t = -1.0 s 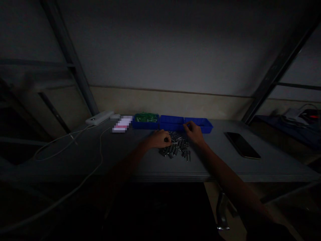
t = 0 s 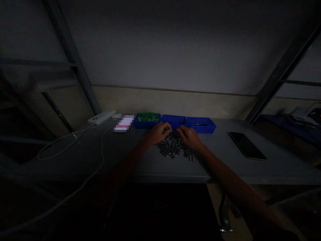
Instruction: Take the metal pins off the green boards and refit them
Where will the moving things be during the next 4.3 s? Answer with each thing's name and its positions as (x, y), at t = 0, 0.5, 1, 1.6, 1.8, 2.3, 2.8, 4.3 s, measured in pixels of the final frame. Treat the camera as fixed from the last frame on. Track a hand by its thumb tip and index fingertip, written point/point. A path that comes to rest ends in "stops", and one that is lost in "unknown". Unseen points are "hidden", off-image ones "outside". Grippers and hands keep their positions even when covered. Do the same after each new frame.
right hand: (177, 130)/(177, 134) (178, 129)/(178, 133) (178, 132)/(177, 133) (178, 131)/(176, 134) (177, 132)/(176, 134) (178, 131)/(176, 133) (192, 121)/(194, 123) (176, 133)/(174, 134)

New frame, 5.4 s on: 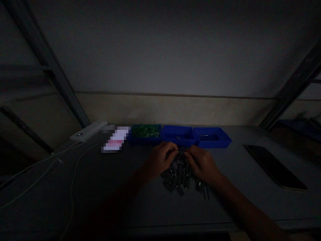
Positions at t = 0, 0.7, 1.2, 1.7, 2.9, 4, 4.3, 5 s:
small metal pin: (181, 152) (204, 136) hidden hidden hidden hidden hidden hidden
small metal pin: hidden hidden hidden (181, 153) (183, 149) (214, 135) hidden hidden
left hand: (176, 152)/(177, 152) (176, 160)/(175, 162) (174, 162)/(173, 159) (176, 154)/(178, 156) (179, 146)/(178, 152) (181, 159)/(177, 159) (181, 157)/(180, 155) (179, 149)/(180, 152)
right hand: (185, 154)/(184, 159) (204, 137)/(207, 135) (191, 145)/(192, 141) (184, 155)/(183, 153) (187, 153)/(186, 154) (214, 133)/(216, 133) (200, 139)/(202, 136) (187, 154)/(186, 154)

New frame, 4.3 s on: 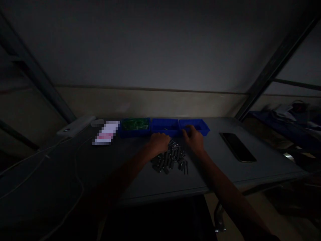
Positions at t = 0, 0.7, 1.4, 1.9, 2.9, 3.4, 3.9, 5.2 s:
left hand: (167, 146)/(166, 144) (165, 139)/(166, 141) (168, 139)/(168, 141) (168, 141)/(169, 142) (166, 143)/(167, 144) stops
right hand: (183, 130)/(185, 127) (172, 143)/(171, 143) (173, 141)/(171, 142) (173, 140)/(171, 142) (171, 142)/(170, 145) (171, 143)/(169, 147) (171, 143)/(170, 147) (175, 142)/(174, 145)

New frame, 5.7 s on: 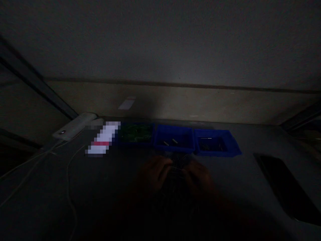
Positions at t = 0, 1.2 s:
small metal pin: (177, 168) (174, 162)
left hand: (168, 166)/(171, 165) (170, 159)/(170, 163)
right hand: (184, 170)/(184, 179) (178, 167)/(177, 167)

